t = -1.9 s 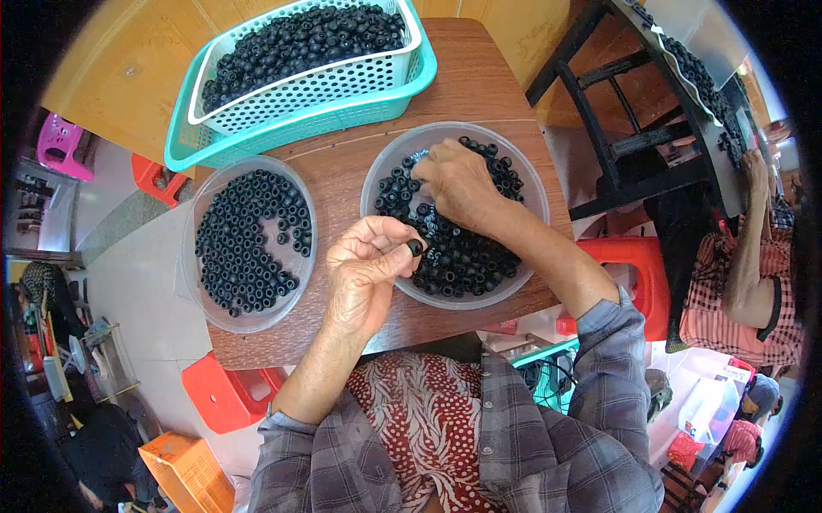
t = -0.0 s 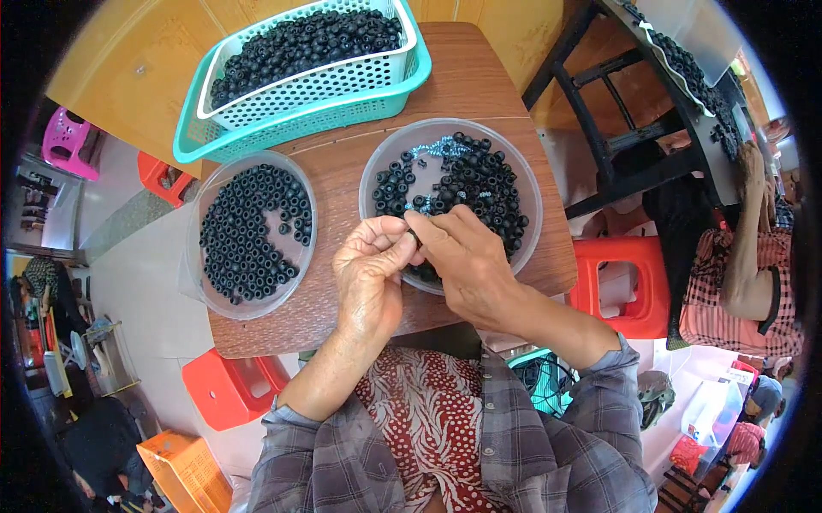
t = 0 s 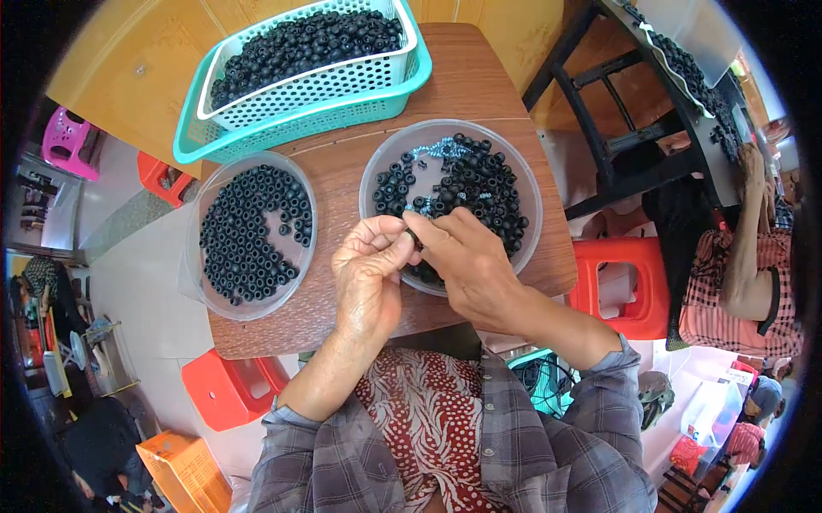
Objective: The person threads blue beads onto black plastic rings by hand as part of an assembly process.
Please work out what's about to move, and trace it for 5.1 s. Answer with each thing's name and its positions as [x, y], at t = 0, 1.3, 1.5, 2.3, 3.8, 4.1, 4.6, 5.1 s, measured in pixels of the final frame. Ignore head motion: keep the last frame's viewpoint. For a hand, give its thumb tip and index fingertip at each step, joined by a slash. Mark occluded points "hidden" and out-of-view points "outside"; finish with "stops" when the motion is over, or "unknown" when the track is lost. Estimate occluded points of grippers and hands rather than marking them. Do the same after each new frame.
left hand: [403, 240]/[395, 225] [405, 234]/[401, 222] [410, 239]/[401, 224] [420, 242]/[407, 228] [304, 120]/[294, 115] [233, 49]/[224, 48] [307, 120]/[301, 100] [404, 188]/[413, 176]
right hand: [430, 262]/[418, 219] [438, 219]/[433, 210] [433, 240]/[429, 222] [440, 241]/[441, 228] [477, 198]/[479, 177] [468, 183]/[466, 175] [437, 186]/[439, 182] [454, 183]/[464, 181]

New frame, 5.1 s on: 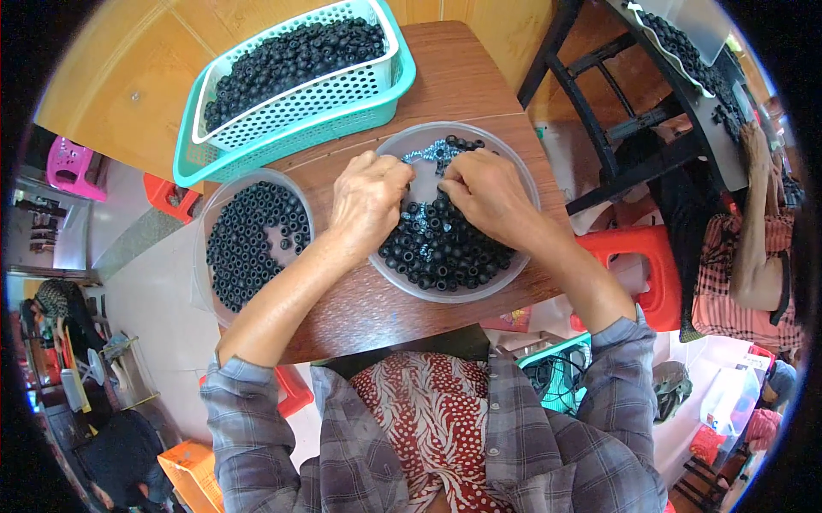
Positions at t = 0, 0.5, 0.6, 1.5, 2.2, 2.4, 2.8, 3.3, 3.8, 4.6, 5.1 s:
black plastic ring: hidden hidden hidden [415, 214] [410, 221] [403, 214] [413, 207] [407, 232] [405, 246] [410, 247] [411, 248]
left hand: [397, 194]/[405, 183] [413, 189]/[417, 181] [413, 189]/[417, 181] [401, 217]/[406, 203] [396, 224]/[397, 211] [396, 220]/[396, 208] [397, 216]/[400, 204] [391, 234]/[397, 224] [389, 247]/[393, 237] [395, 248]/[398, 238] [397, 249]/[400, 239]
right hand: [447, 186]/[457, 183] [459, 192]/[467, 188] [461, 194]/[469, 189] [433, 219]/[431, 212] [427, 224]/[428, 216] [428, 235]/[433, 227] [422, 222]/[424, 212] [438, 163]/[419, 156] [435, 173]/[428, 168] [443, 157]/[426, 152] [438, 165]/[428, 157]

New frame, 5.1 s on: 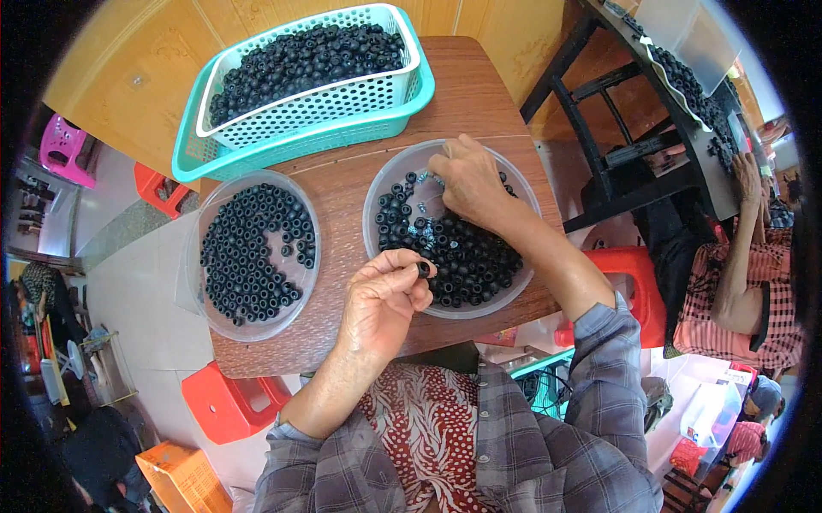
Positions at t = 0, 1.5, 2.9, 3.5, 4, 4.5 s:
small black plastic plug: hidden hidden [419, 228] [415, 224] [416, 221] [407, 215]
small blue bead: hidden [446, 207] [441, 194] [439, 195] [441, 188] [440, 182]
left hand: [409, 270]/[412, 260] [448, 214]/[442, 200] [440, 201]/[437, 205] [437, 199]/[434, 205] [440, 192]/[435, 202] [433, 188]/[431, 203]
right hand: [445, 184]/[437, 176] [452, 200]/[457, 216] [445, 195]/[444, 191] [447, 197]/[446, 183] [448, 195]/[446, 182] [453, 189]/[449, 179]

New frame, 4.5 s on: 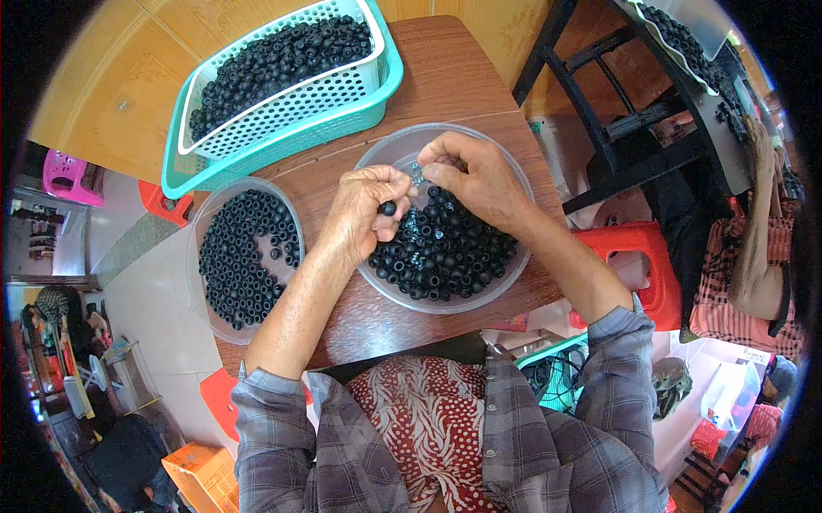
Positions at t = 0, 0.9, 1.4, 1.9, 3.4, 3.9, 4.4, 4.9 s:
black plastic ring: hidden [389, 171] [398, 203] [400, 215] [421, 226] [395, 207] [374, 194] [383, 223]
small black plastic plug: [387, 208] [391, 200] [393, 230] [386, 251] [390, 263] [388, 243] [398, 243] [410, 244]
small blue bead: [419, 169] [419, 172] [429, 181] [421, 205] hidden hidden hidden hidden
left hand: [411, 176]/[411, 192] [388, 172]/[406, 188] [392, 195]/[415, 192] [382, 210]/[407, 203] [412, 232]/[412, 216] [384, 212]/[391, 198] [363, 203]/[369, 189] [373, 232]/[374, 212]
right hand: [433, 175]/[428, 166] [428, 179]/[426, 169] [437, 189]/[435, 179] [435, 211]/[432, 202] [431, 227]/[441, 217] [427, 206]/[432, 203] [404, 248]/[395, 237] [420, 254]/[422, 247]

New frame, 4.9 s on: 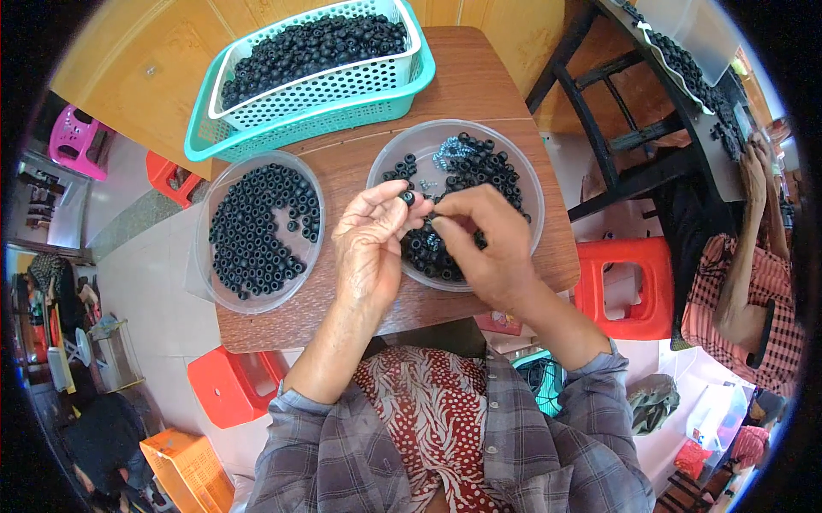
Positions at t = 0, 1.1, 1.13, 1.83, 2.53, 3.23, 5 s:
black plastic ring: [407, 198] [420, 223] [421, 223] [421, 227] hidden hidden hidden
left hand: [398, 204]/[400, 187] [422, 234]/[413, 215] [422, 233]/[414, 214] [413, 231]/[410, 217] [417, 216]/[414, 207] [255, 62]/[248, 53] [419, 215]/[411, 205]
right hand: [441, 227]/[445, 218] [435, 223]/[436, 219] [435, 224]/[436, 217] [431, 236]/[433, 214] [433, 227]/[434, 209] [479, 192]/[478, 180] [430, 214]/[428, 208]

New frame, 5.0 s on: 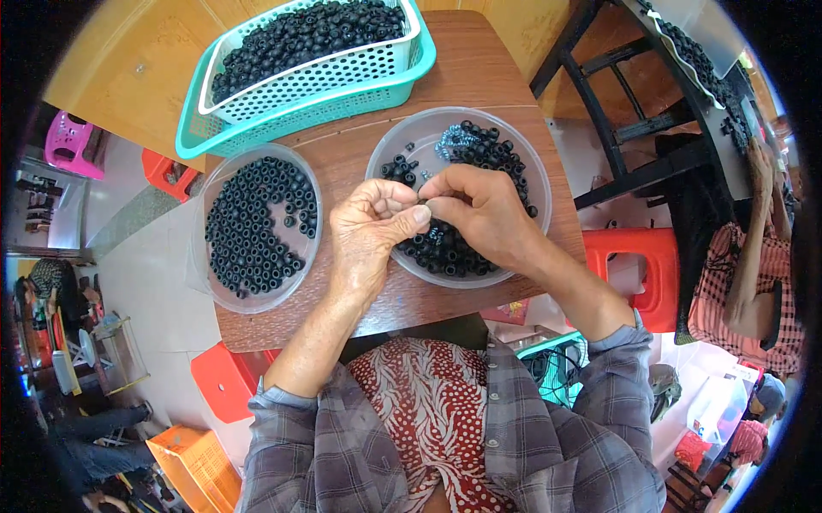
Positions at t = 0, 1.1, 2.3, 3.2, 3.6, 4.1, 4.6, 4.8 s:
black plastic ring: [423, 203] [405, 210] [412, 221] [404, 218] [406, 218] [408, 217] [415, 226] [416, 227]
left hand: [422, 209]/[413, 199] [397, 215]/[398, 199] [405, 227]/[408, 211] [396, 224]/[399, 209] [397, 225]/[400, 208] [396, 223]/[400, 207] [406, 232]/[406, 215] [409, 234]/[407, 215]
right hand: [433, 208]/[431, 201] [446, 187]/[455, 189] [423, 206]/[440, 220] [420, 161]/[417, 157] [422, 160]/[424, 153] [432, 210]/[426, 196] [435, 224]/[429, 210] [436, 224]/[429, 209]

